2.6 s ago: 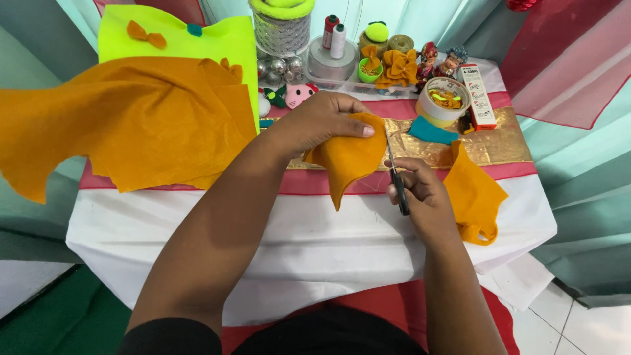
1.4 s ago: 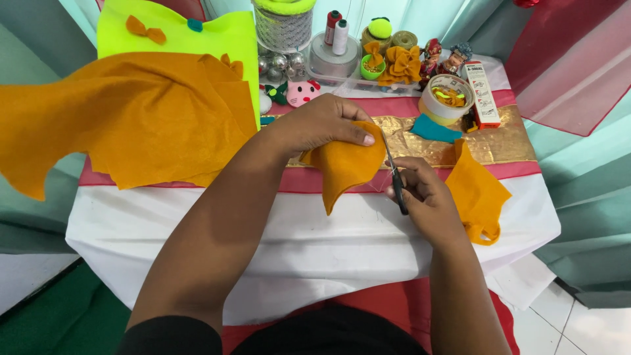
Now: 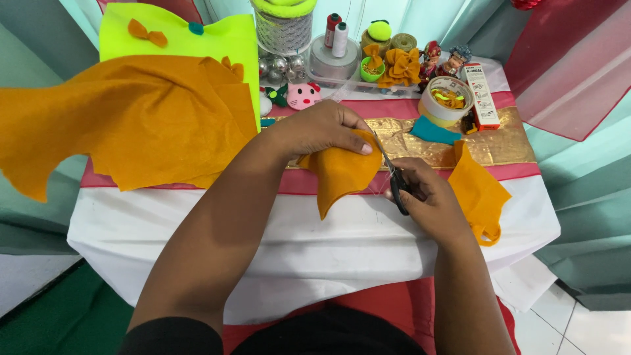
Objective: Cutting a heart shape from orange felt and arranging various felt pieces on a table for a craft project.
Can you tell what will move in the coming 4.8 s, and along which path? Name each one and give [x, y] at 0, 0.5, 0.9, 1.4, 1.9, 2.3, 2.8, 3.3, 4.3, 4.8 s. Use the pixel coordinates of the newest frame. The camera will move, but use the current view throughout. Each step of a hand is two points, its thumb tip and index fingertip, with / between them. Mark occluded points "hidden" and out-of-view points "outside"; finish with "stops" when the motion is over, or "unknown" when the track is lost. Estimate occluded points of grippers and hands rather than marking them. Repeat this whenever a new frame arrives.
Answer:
rounded orange felt cutout: [344, 170] [342, 170] [341, 173] [340, 175] [337, 178] [337, 177] [336, 180] [335, 184] [342, 185] [360, 175]
black-handled scissors: [393, 174] [396, 174] [402, 173] [399, 175] [398, 177] [406, 172] [405, 178] [400, 178] [406, 151] [438, 156]
left hand: [371, 156]/[375, 141] [371, 158]/[374, 145] [366, 155]/[369, 146] [368, 158]/[368, 150] [366, 161]/[368, 152] [364, 161]/[365, 152] [366, 165]/[365, 156] [365, 170]/[365, 163] [374, 167]/[376, 154] [370, 153]/[373, 145]
right hand: [385, 191]/[385, 162] [392, 191]/[390, 166] [403, 193]/[396, 165] [400, 191]/[392, 165] [397, 194]/[388, 169] [411, 192]/[398, 164] [411, 197]/[395, 167] [405, 196]/[389, 170] [379, 166]/[406, 135] [406, 161]/[447, 140]

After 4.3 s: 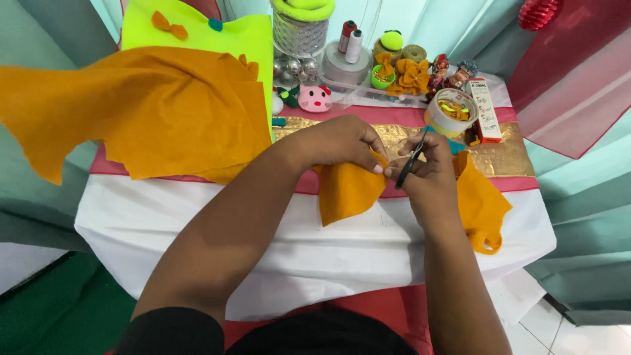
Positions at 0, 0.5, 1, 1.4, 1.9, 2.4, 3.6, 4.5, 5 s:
rounded orange felt cutout: [349, 186] [367, 178] [351, 122] [334, 115] [336, 118] [332, 117] [337, 122] stops
black-handled scissors: [413, 158] [446, 164] [444, 143] [406, 159] [410, 158] stops
needle with white thread: hidden hidden hidden hidden hidden hidden hidden [357, 143] [462, 69]
left hand: [382, 170]/[384, 158] [379, 157]/[382, 150] [356, 92]/[360, 85] [338, 81]/[339, 77] [339, 85]/[339, 83] [335, 84]/[334, 84] [341, 91]/[340, 89] stops
right hand: [386, 171]/[414, 142] [412, 167]/[453, 149] [423, 152]/[439, 137] [403, 168]/[405, 156] [381, 168]/[377, 165] [361, 180]/[358, 177] [368, 147]/[366, 143] [367, 146]/[366, 145] [469, 72]/[466, 75]

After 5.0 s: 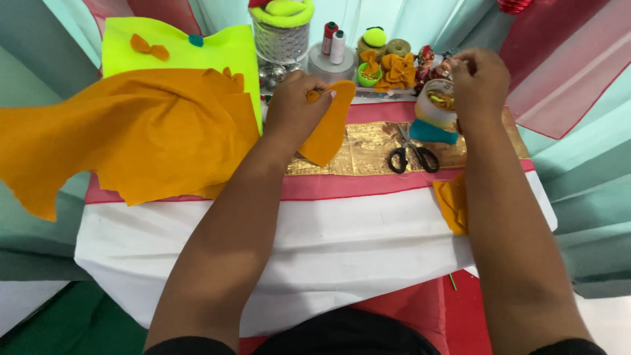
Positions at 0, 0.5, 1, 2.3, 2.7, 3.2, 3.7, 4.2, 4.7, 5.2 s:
rounded orange felt cutout: [328, 125] [334, 133] [335, 137] [337, 140] [336, 139] [340, 122] [336, 136] [337, 137] [340, 146] [337, 144]
needle with white thread: [450, 59] [398, 126] [388, 128] hidden [378, 82] [369, 105] [421, 73] [425, 71] [361, 104] [361, 105]
left hand: [330, 90]/[329, 91] [338, 102]/[336, 98] [339, 104]/[339, 102] [340, 108]/[341, 108] [339, 106]/[342, 106] [330, 90]/[328, 97] [340, 97]/[337, 102] [340, 104]/[346, 100] [350, 103]/[353, 98] [348, 100]/[354, 96]
right hand: [456, 61]/[453, 65] [405, 128]/[397, 126] [399, 139]/[389, 140] outside [384, 78]/[380, 74] [374, 107]/[370, 107] [426, 74]/[421, 75] [440, 72]/[433, 74] [363, 111]/[362, 103] [367, 111]/[363, 103]

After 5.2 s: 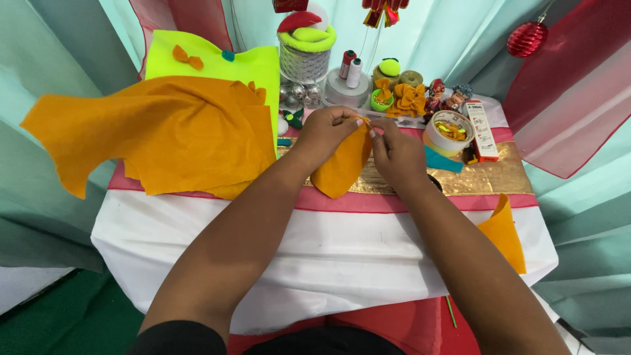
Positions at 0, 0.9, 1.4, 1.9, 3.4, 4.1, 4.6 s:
rounded orange felt cutout: [344, 161] [345, 163] [347, 160] [361, 137] [362, 147] [359, 155] [358, 156]
needle with white thread: [370, 127] [370, 128] [375, 127] [384, 128] [383, 124] [376, 128] [375, 128]
left hand: [357, 121]/[363, 118] [359, 125]/[364, 121] [357, 120]/[361, 116] [346, 107]/[345, 100] [368, 116]/[369, 113] [372, 123]/[370, 116] [370, 123]/[370, 115]
right hand: [375, 133]/[372, 125] [375, 135]/[371, 125] [379, 133]/[376, 125] [386, 129]/[385, 127] [391, 123]/[386, 121] [381, 131]/[375, 123] [380, 132]/[374, 125]

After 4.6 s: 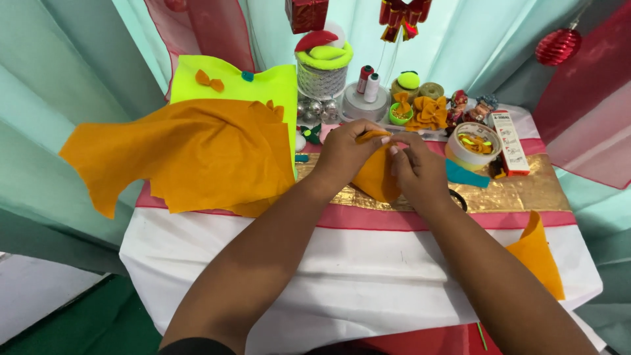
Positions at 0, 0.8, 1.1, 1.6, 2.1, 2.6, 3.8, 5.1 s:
rounded orange felt cutout: [376, 172] [378, 171] [386, 181] [384, 188] [383, 183] [383, 183] [371, 157] [375, 168]
needle with white thread: [392, 144] [402, 139] [402, 151] [401, 154] [500, 117] [511, 113] [565, 121] [393, 137]
left hand: [387, 138]/[387, 130] [385, 143]/[384, 131] [396, 158]/[399, 147] [396, 165]/[399, 155] [396, 164]/[397, 153] [396, 159]/[396, 154] [377, 134]/[379, 124] [386, 143]/[388, 132]
right hand: [398, 147]/[392, 140] [412, 135]/[404, 128] [401, 144]/[398, 147] [404, 145]/[404, 147] [514, 117]/[520, 115] [521, 110]/[521, 105] [584, 113]/[578, 113] [412, 139]/[397, 132]

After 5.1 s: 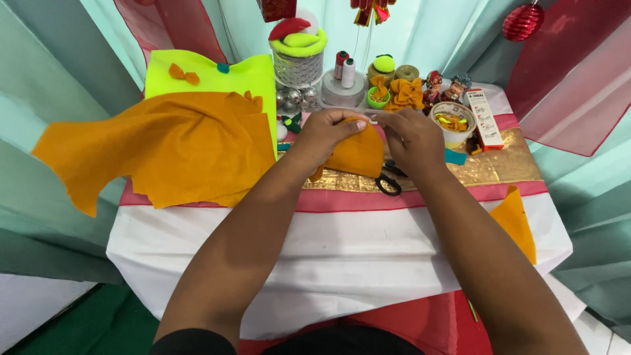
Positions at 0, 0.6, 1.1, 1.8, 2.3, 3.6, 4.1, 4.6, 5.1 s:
rounded orange felt cutout: [356, 151] [354, 149] [354, 151] [354, 150] [357, 146] [333, 123] [352, 139] stops
black-handled scissors: [386, 177] [386, 177] [386, 177] [386, 177] [386, 177] [387, 170] [398, 131] stops
needle with white thread: [372, 119] [375, 118] [370, 125] [370, 126] [395, 124] hidden hidden hidden hidden
left hand: [365, 125]/[366, 115] [362, 120]/[363, 112] [361, 120]/[364, 113] [359, 120]/[362, 115] [359, 118]/[363, 109] [316, 90]/[318, 84] [356, 110]/[356, 103] [359, 114]/[360, 105] [357, 115]/[359, 107]
right hand: [390, 120]/[375, 114] [387, 119]/[379, 114] [377, 133]/[373, 124] [377, 134]/[374, 127] [399, 130]/[396, 129] [396, 182]/[382, 167] [389, 145]/[391, 114] [400, 140]/[397, 117] [399, 140]/[393, 117]

